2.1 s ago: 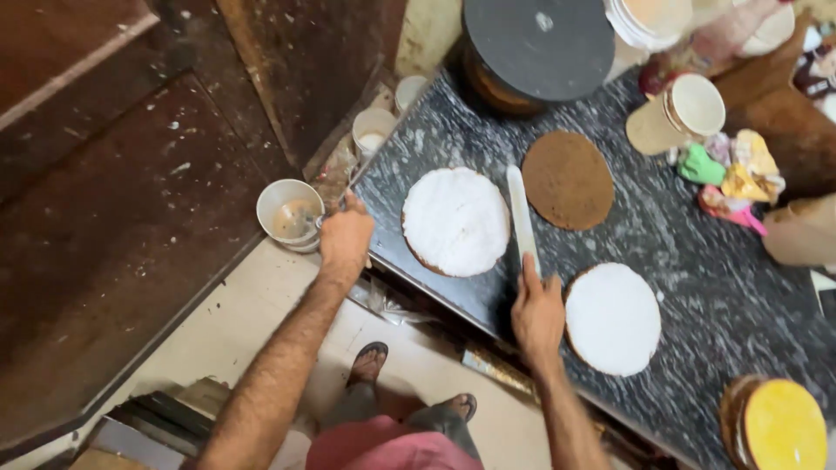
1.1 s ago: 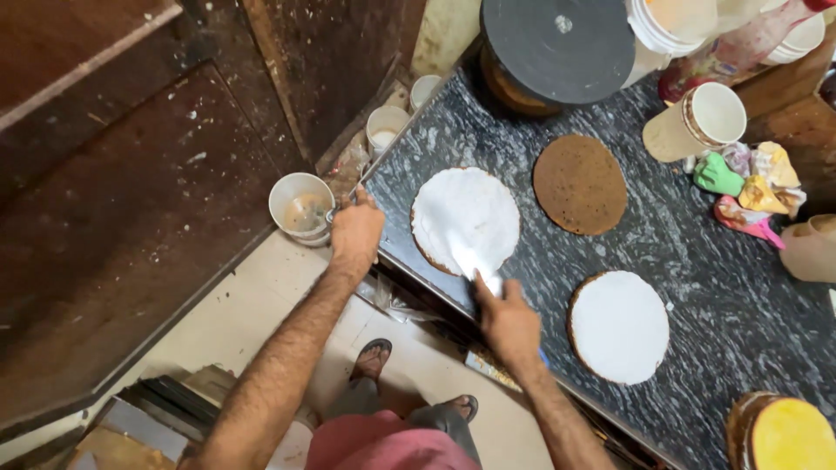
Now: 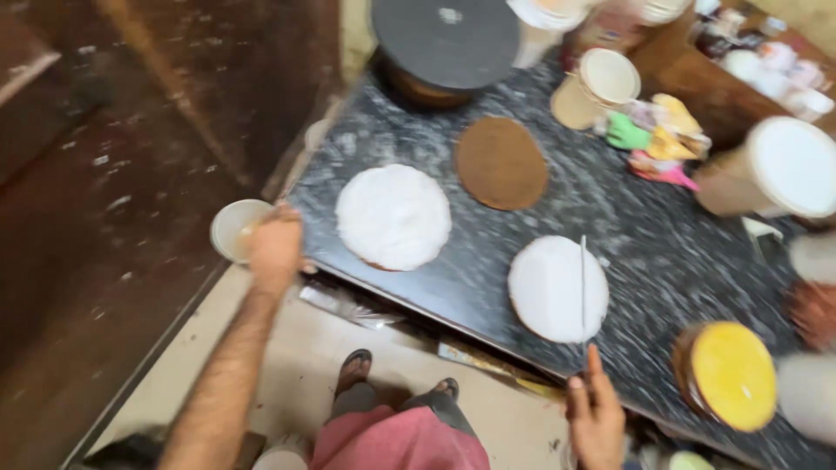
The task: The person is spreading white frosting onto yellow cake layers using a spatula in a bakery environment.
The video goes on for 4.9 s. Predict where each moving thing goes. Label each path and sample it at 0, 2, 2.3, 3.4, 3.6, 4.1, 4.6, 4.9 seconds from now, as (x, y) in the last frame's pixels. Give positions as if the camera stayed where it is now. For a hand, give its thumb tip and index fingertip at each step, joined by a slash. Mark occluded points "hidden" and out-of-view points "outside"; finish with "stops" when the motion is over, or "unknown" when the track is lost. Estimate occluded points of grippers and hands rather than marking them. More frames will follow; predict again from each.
long icing spatula with blue handle: (585, 333) outside outside (709, 423) (533, 367) (407, 350) (455, 289) (386, 327)
white plastic frosting bucket: (810, 397) outside outside hidden hidden hidden hidden hidden
left hand: (298, 265)/(286, 218) outside outside (670, 402)/(653, 386) (414, 342)/(399, 331) (303, 332)/(272, 272) (297, 322)/(270, 265) (287, 303)/(268, 263)
right hand: (580, 377)/(598, 348) outside outside outside/(677, 445) (559, 425)/(557, 385) (425, 390)/(418, 358) (454, 323)/(449, 291) (400, 353)/(389, 325)

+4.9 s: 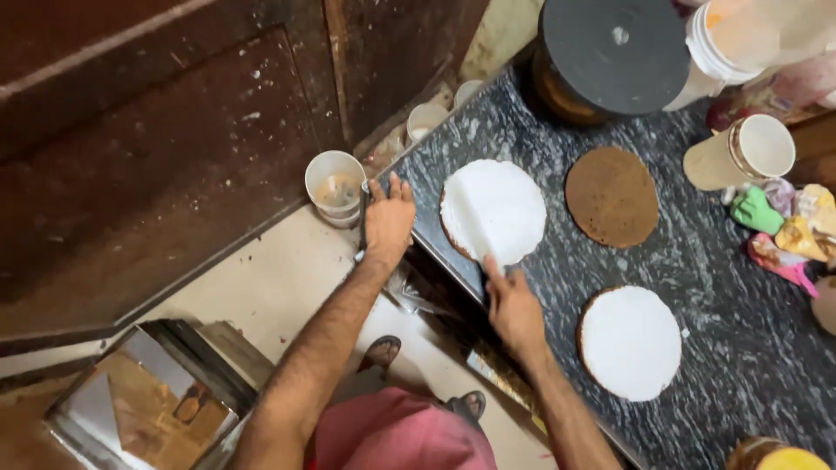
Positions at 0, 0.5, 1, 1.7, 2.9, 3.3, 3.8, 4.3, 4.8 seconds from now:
long icing spatula with blue handle: (489, 258) (555, 264) (543, 259) (483, 254) (488, 290) (508, 251) (546, 321) (584, 196) (591, 254)
left hand: (399, 213)/(400, 173) (390, 219)/(392, 177) (393, 210)/(397, 171) (394, 221)/(398, 167) (391, 194)/(392, 175) (390, 196)/(393, 173) (393, 194)/(392, 175) (409, 194)/(403, 181) (403, 197)/(407, 175)
right hand: (493, 283)/(491, 257) (540, 299)/(548, 273) (531, 298)/(536, 272) (491, 285)/(486, 255) (495, 322)/(495, 292) (512, 286)/(516, 259) (540, 362)/(543, 332) (604, 210)/(615, 215) (577, 265)/(540, 251)

